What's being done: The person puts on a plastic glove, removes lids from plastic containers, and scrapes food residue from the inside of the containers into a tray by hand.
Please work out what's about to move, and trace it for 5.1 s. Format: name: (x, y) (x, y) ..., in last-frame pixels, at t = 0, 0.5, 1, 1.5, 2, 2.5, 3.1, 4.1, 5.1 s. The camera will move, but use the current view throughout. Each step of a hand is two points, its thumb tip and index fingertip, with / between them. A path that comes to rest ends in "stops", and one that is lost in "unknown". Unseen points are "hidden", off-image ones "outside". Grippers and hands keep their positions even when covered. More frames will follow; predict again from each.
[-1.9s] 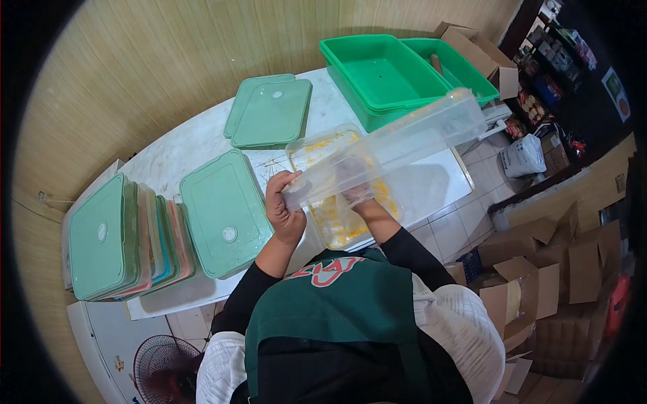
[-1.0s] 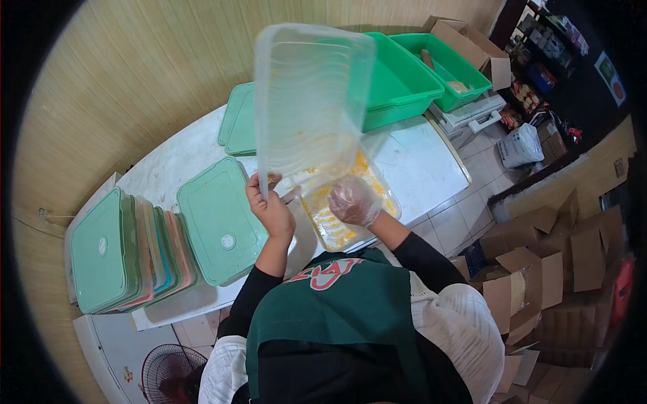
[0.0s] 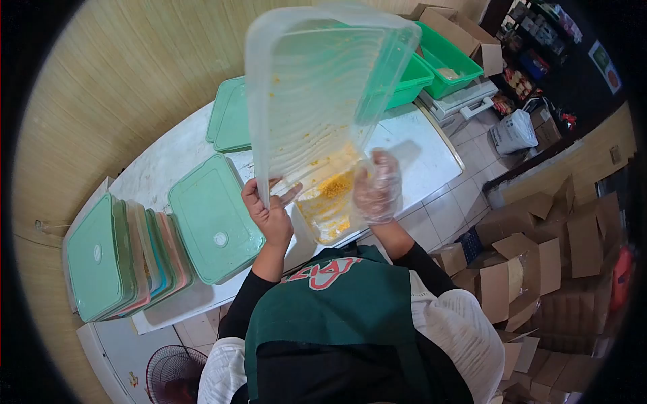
clear plastic container: (321, 99) (344, 111) (334, 101) (457, 153) (427, 155) (414, 154) (418, 159) stops
clear plastic container: hidden hidden hidden hidden hidden hidden (229, 212) (232, 217) (320, 158)
pale green lid: (215, 218) (215, 218) (215, 218) (215, 218) (214, 220) (211, 217) (225, 205) (155, 205) (229, 97)
left hand: (276, 197)/(257, 177) (293, 199)/(278, 182) (290, 198)/(278, 170) (275, 223)/(259, 209) (267, 248)/(260, 239) (261, 243)/(256, 238) (274, 241)/(268, 231) (148, 235)/(135, 235) (240, 116)/(241, 113)
right hand: (360, 165)/(368, 151) (299, 197)/(299, 189) (369, 168)/(398, 142) (483, 195)/(484, 195) (459, 185)/(459, 185) (437, 150)/(452, 146) (271, 213)/(270, 209) (270, 231)/(277, 217) (372, 185)/(379, 181)

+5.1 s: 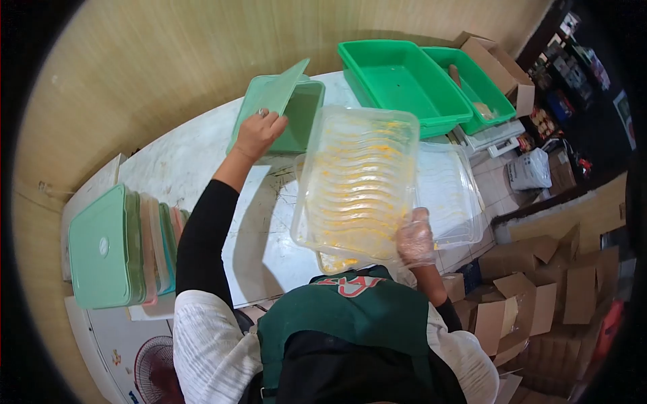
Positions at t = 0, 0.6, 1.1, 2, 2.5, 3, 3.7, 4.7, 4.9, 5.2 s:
clear plastic container: (356, 184) (357, 167) (343, 167) (348, 163) (362, 168) (360, 169) (360, 157) (363, 154) (366, 153) (395, 165)
pale green lid: (273, 104) (273, 149) stops
left hand: (279, 125)/(281, 122) (272, 149)/(286, 144) (299, 181)/(304, 167) (298, 184)/(304, 166) (329, 192)/(320, 167) (324, 193)/(319, 167) (312, 186)/(307, 155) (325, 199)/(314, 168) (324, 199)/(310, 170) (315, 205)/(309, 185)
right hand: (403, 221)/(410, 218) (409, 204)/(415, 203) (383, 138)/(390, 121) (313, 200)/(304, 191) (351, 134)/(364, 118) (376, 105)/(387, 93) (354, 185)/(345, 168) (384, 136)/(399, 112) (385, 154)/(392, 140) (372, 182)/(378, 172)

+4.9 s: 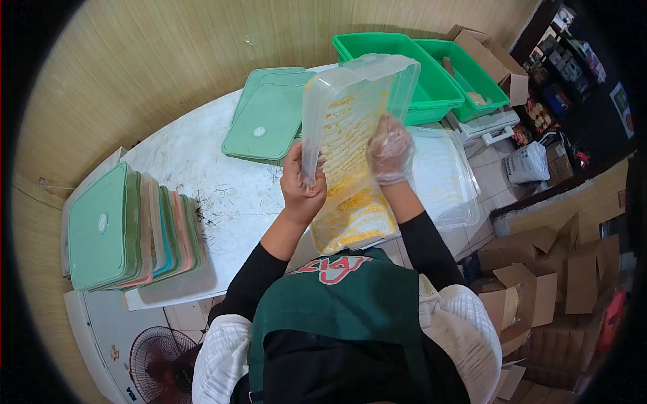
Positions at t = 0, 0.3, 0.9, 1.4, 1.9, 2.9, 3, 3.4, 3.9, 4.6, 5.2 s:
clear plastic container: (356, 123) (383, 131) (416, 197) (390, 154) (351, 115) (385, 184) (391, 191) (320, 94) (445, 165) (457, 197) (459, 187)
pale green lid: (99, 226) (99, 226) (99, 226) (99, 226) (99, 226) (99, 226) (99, 226) (99, 226) (99, 226) (95, 230) (76, 231)
left hand: (316, 169)/(302, 140) (308, 172)/(301, 151) (347, 196)/(324, 167) (318, 166)/(325, 154) (289, 161)/(282, 145) (287, 179)/(285, 159) (293, 194)/(287, 172) (288, 157)/(269, 139) (419, 211)/(399, 169) (123, 251)/(109, 250) (97, 254)/(90, 259)
right hand: (377, 132)/(383, 118) (365, 160)/(370, 150) (330, 191)/(327, 179) (325, 180)/(318, 166) (374, 160)/(380, 148) (348, 199)/(345, 187) (356, 198)/(356, 185) (413, 154)/(423, 143) (480, 205)/(479, 203) (501, 247)/(496, 240) (495, 225)/(497, 230)

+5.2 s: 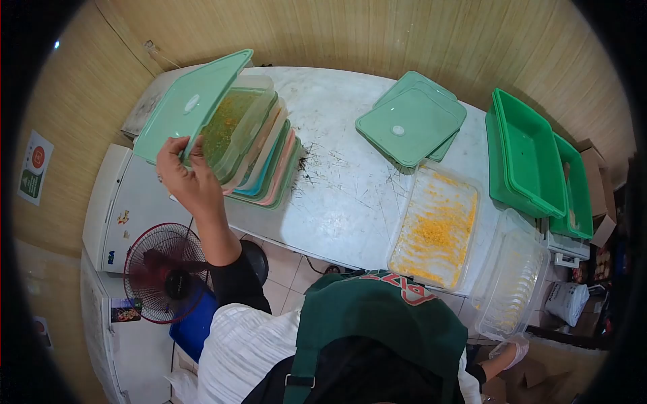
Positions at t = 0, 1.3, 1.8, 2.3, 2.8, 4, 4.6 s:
pale green lid: (190, 106) (433, 134) (402, 127) stops
clear plastic container: (231, 126) (231, 126) (231, 126) (231, 126) (203, 130) (293, 84) (431, 175)
left hand: (197, 141)/(186, 141) (393, 127)/(388, 123) (347, 131)/(353, 120) (262, 185)/(237, 178) (188, 159)/(177, 159) (242, 144)/(201, 126) (401, 203)/(386, 173)
right hand: (519, 335)/(517, 340) (524, 316)/(530, 321) (521, 288)/(529, 291) (510, 256)/(517, 255) (494, 234)/(503, 230) (498, 225)/(503, 218) (461, 209)/(473, 206)

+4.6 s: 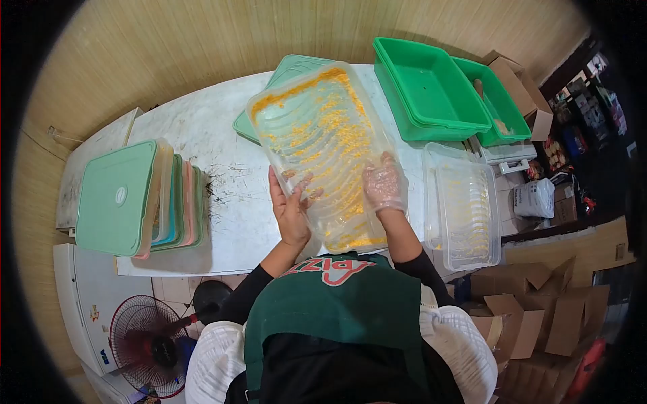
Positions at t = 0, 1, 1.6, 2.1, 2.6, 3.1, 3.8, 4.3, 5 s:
clear plastic container: (321, 146) (348, 165) (364, 168) (373, 171) (373, 169) (355, 164) (362, 161) (336, 141) (368, 159)
left hand: (300, 187)/(275, 165) (319, 201)/(300, 163) (328, 208)/(312, 164) (330, 204)/(316, 166) (325, 191)/(316, 162) (313, 182)/(308, 156) (317, 180)/(312, 153) (299, 168)/(293, 148) (326, 173)/(321, 152)
right hand: (369, 166)/(382, 157) (373, 104)/(372, 96) (359, 110)/(368, 100) (326, 123)/(330, 105) (327, 132)/(323, 123) (367, 128)/(370, 110) (399, 114)/(401, 106) (380, 179)/(385, 166) (325, 179)/(321, 161)

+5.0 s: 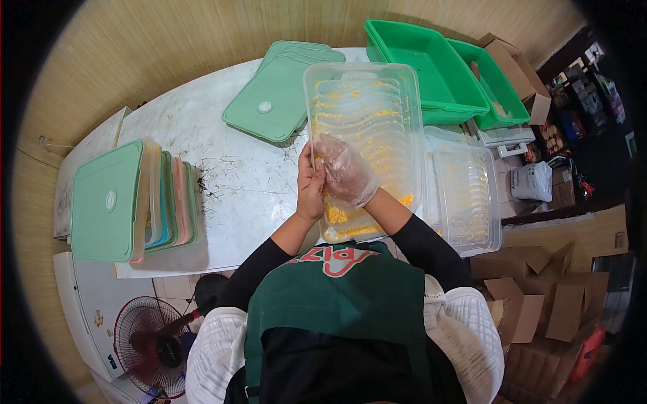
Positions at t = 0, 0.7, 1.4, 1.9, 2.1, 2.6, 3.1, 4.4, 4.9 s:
clear plastic container: (364, 144) (366, 143) (349, 133) (367, 123) (381, 120) (402, 134) (431, 176) (407, 151) (406, 132)
left hand: (320, 161)/(314, 139) (320, 164)/(315, 139) (306, 158)/(301, 136) (315, 150)/(309, 123) (326, 154)/(315, 124) (332, 165)/(329, 151) (361, 180)/(343, 157) (336, 158)/(328, 146) (325, 156)/(322, 142)
right hand: (319, 168)/(314, 149) (342, 108)/(355, 83) (348, 160)/(334, 143) (327, 182)/(314, 161) (337, 203)/(326, 193) (392, 173)/(395, 159) unknown

